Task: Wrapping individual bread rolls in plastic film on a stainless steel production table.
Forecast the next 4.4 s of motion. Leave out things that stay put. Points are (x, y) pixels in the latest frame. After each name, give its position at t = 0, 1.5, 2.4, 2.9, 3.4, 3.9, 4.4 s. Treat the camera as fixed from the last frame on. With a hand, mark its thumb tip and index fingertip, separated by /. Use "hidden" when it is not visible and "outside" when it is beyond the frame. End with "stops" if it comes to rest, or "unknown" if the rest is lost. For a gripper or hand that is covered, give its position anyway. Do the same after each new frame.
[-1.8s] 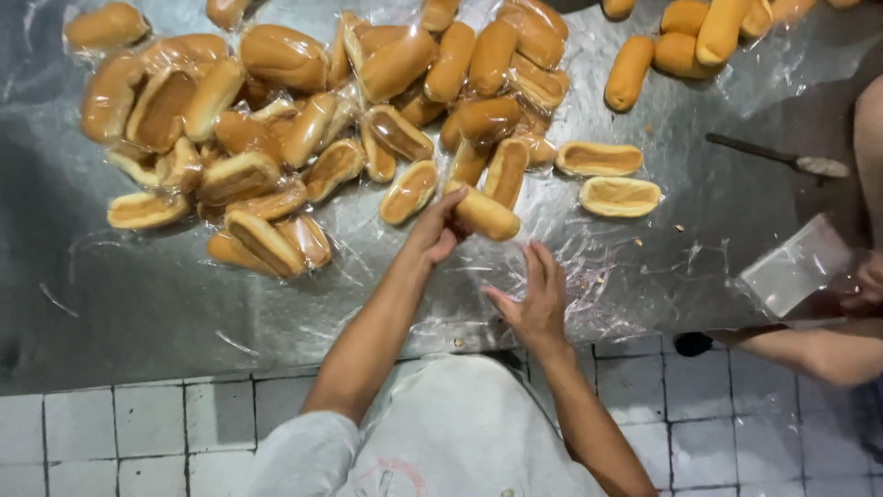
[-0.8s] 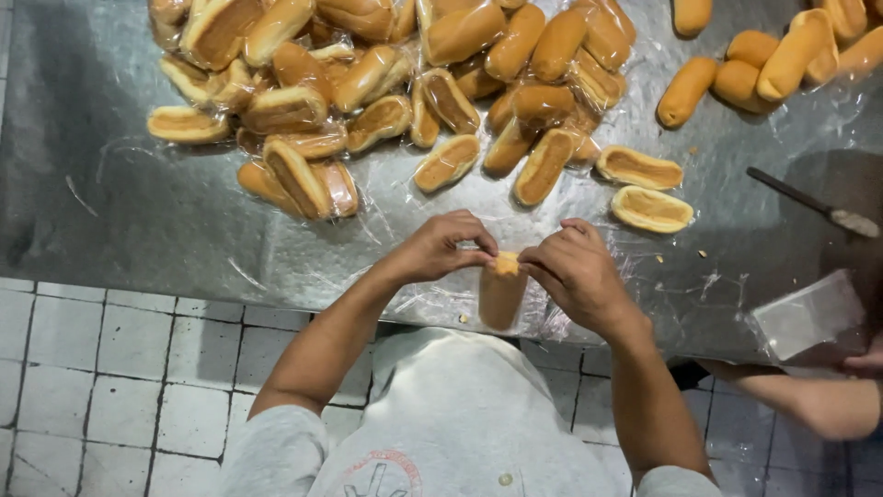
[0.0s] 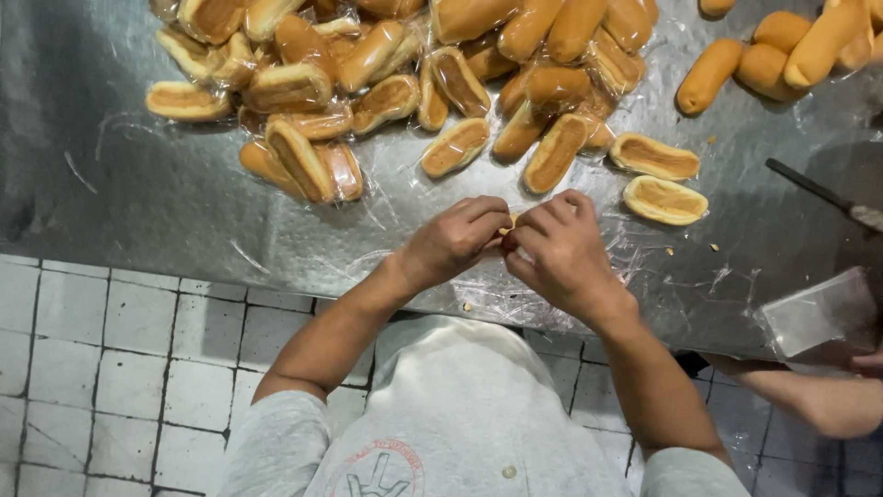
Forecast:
bread roll in clear plastic: (508, 226) (438, 194) hidden hidden hidden hidden hidden
bread roll in clear plastic: (454, 146) (454, 146) (434, 198) (495, 213) (489, 224) (489, 217) (492, 211)
left hand: (514, 238)/(508, 227) (430, 206)/(418, 186) (447, 228)/(454, 175) (486, 223)/(482, 224) (479, 232)/(473, 228) (491, 229)/(479, 222) (481, 216)/(482, 207)
right hand: (506, 245)/(518, 248) (484, 209)/(490, 208) (454, 193)/(453, 181) (508, 228)/(508, 218) (506, 233)/(512, 230) (519, 220)/(527, 220) (529, 226)/(534, 228)

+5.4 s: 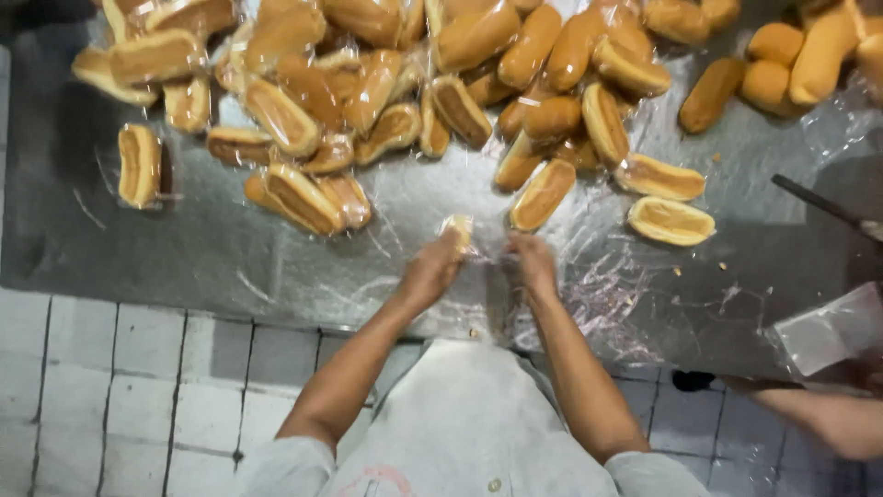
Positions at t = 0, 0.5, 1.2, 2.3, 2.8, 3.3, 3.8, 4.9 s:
bread roll in clear plastic: (542, 195) (499, 234) (500, 265) (496, 288) (520, 261) (506, 278) (465, 252) hidden
bread roll in clear plastic: (552, 119) (552, 119) (552, 119) (552, 119) (552, 119) (552, 119) (552, 119) (449, 214)
left hand: (460, 260)/(456, 232) (469, 261)/(472, 196) (500, 286)/(502, 243) (503, 297)/(513, 231) (512, 266)/(511, 269) (499, 283)/(495, 274) (475, 192)/(469, 193) (459, 213)/(456, 184)
right hand: (511, 233)/(507, 244) (514, 237)/(507, 252) (548, 264)/(548, 251) (517, 289)/(515, 285) (526, 273)/(531, 267) (527, 298)/(531, 302) (520, 212)/(518, 212) (477, 232)/(476, 221)

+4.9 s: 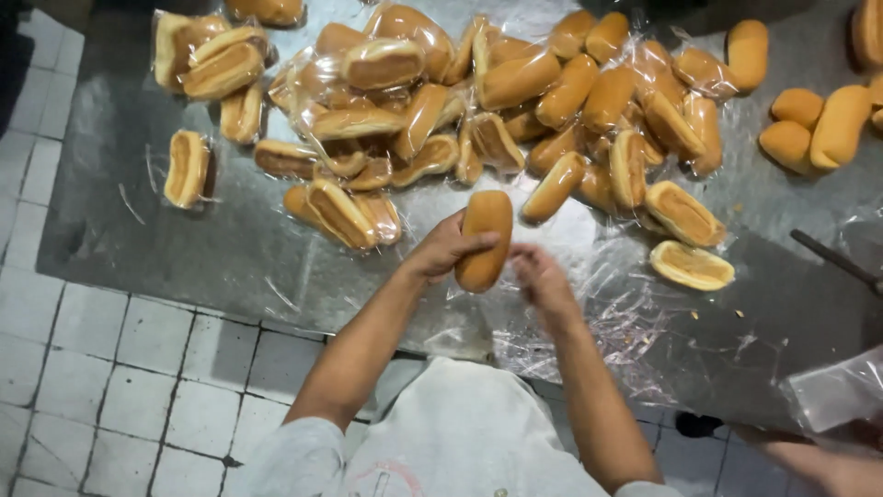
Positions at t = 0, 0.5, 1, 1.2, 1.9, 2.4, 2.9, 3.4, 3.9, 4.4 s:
bread roll in clear plastic: (483, 240) (535, 286) (565, 327) (579, 303) (546, 323) (506, 284) hidden hidden hidden hidden
bread roll in clear plastic: (555, 186) (555, 186) (555, 186) (555, 186) (555, 186) (555, 186) (553, 189) (495, 259) (539, 306) (556, 319)
left hand: (499, 242)/(496, 213) (527, 283)/(528, 268) (562, 301)/(564, 292) (568, 307)/(565, 308) (544, 271)/(539, 269) (483, 294)/(479, 285) (350, 201)/(351, 196) (501, 266)/(500, 232) (518, 300)/(525, 273) (530, 299)/(530, 296)
right hand: (514, 261)/(511, 249) (543, 289)/(544, 279) (587, 319)/(587, 313) (594, 319)/(597, 320) (589, 318)/(595, 266) (516, 305)/(519, 306) (540, 200)/(554, 208) (523, 246)/(539, 227) (543, 298)/(542, 293) (565, 330)/(565, 327)

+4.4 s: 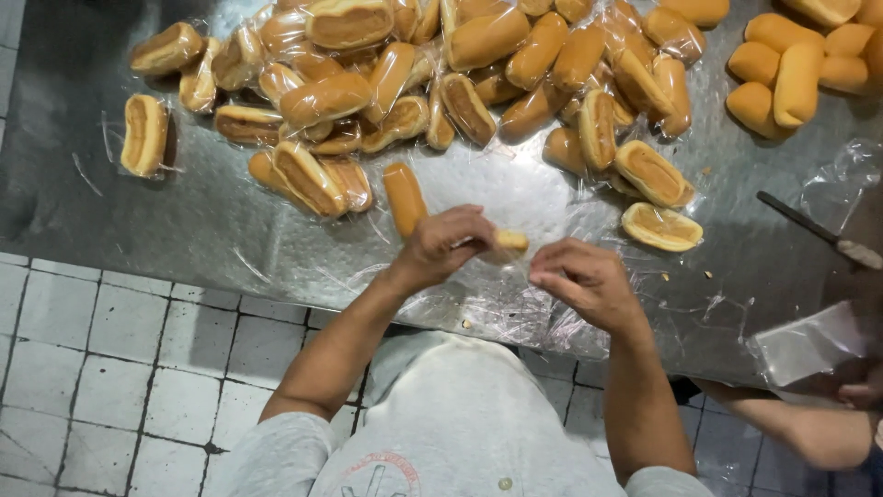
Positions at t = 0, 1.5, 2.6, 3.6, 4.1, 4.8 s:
bread roll in clear plastic: (508, 244) (536, 212) (531, 221) (545, 235) (552, 241) (538, 242)
left hand: (494, 248)/(494, 244) (514, 250)/(509, 248) (513, 254)/(513, 250) (518, 247)/(521, 238) (518, 252)/(517, 249) (518, 251)/(516, 246)
right hand: (526, 275)/(527, 272) (520, 252)/(519, 229) (508, 259)/(515, 255) (502, 270)/(516, 268) (532, 269)/(539, 264) (515, 264)/(522, 255)

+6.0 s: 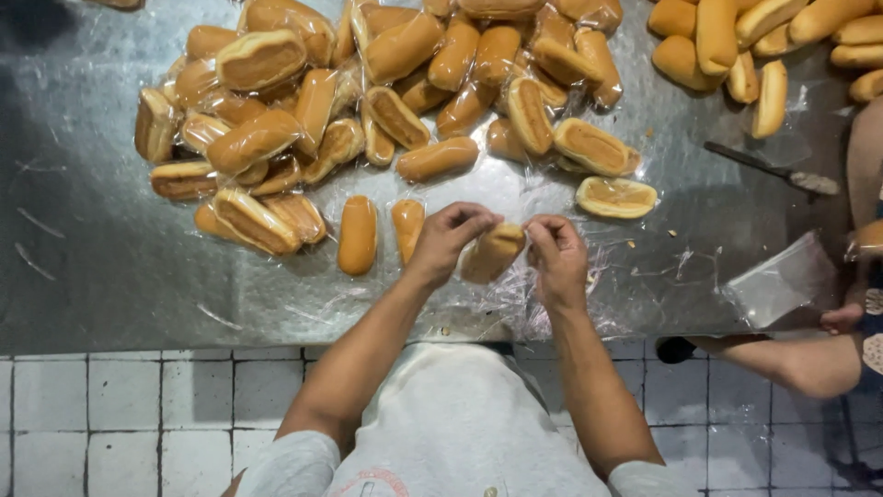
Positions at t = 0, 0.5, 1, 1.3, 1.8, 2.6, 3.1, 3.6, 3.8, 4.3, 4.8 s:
bread roll in clear plastic: (408, 229) (408, 229) (408, 229) (423, 232) (437, 270) (475, 271) (464, 254) (450, 273) (462, 282) (442, 261) (428, 249)
left hand: (493, 215)/(491, 213) (477, 292)/(477, 268) (327, 236)/(347, 231) (443, 240)/(415, 234) (460, 302)/(448, 227) (465, 262)/(465, 252) (461, 261)/(459, 263) (449, 267)/(442, 263) (468, 265)/(466, 259) (446, 258)/(449, 252) (437, 201)/(434, 201)
right hand: (533, 222)/(535, 220) (498, 285)/(502, 290) (620, 441)/(634, 441) (581, 344)/(581, 329) (467, 265)/(468, 256) (513, 259)/(508, 254) (489, 271)/(489, 262) (578, 246)/(571, 252) (517, 262)/(523, 229) (464, 282)/(472, 277) (476, 214)/(479, 214)

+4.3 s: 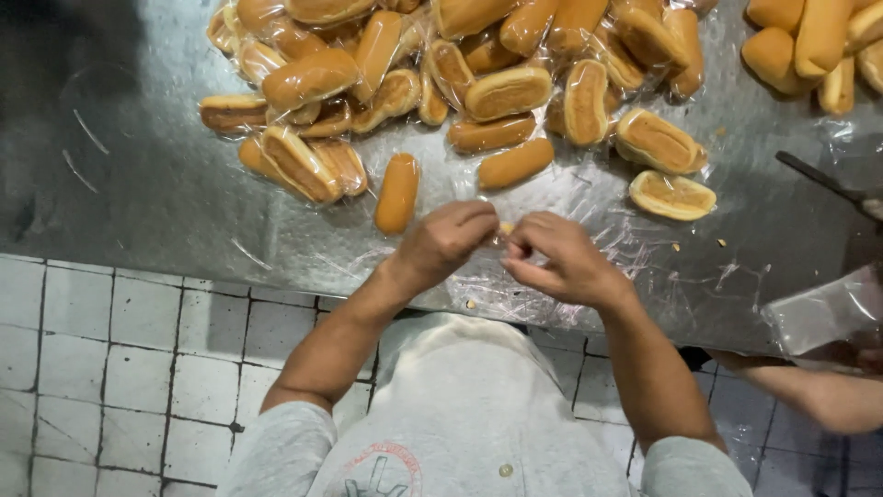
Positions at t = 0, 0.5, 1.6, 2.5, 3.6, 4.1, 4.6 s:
bread roll in clear plastic: (504, 231) (484, 216) hidden hidden hidden hidden hidden
bread roll in clear plastic: (515, 164) (515, 164) (450, 204) (505, 213) (483, 219) (436, 230) hidden
left hand: (496, 229)/(500, 223) (493, 168)/(489, 168) (448, 202)/(429, 183) (501, 225)/(495, 222) (484, 168)/(481, 172) (437, 231)/(434, 218) (360, 238)/(359, 234)
right hand: (510, 256)/(520, 252) (531, 188)/(533, 188) (457, 228)/(482, 214) (534, 243)/(533, 235) (527, 193)/(529, 189) (486, 224)/(488, 225) (414, 218)/(419, 192)

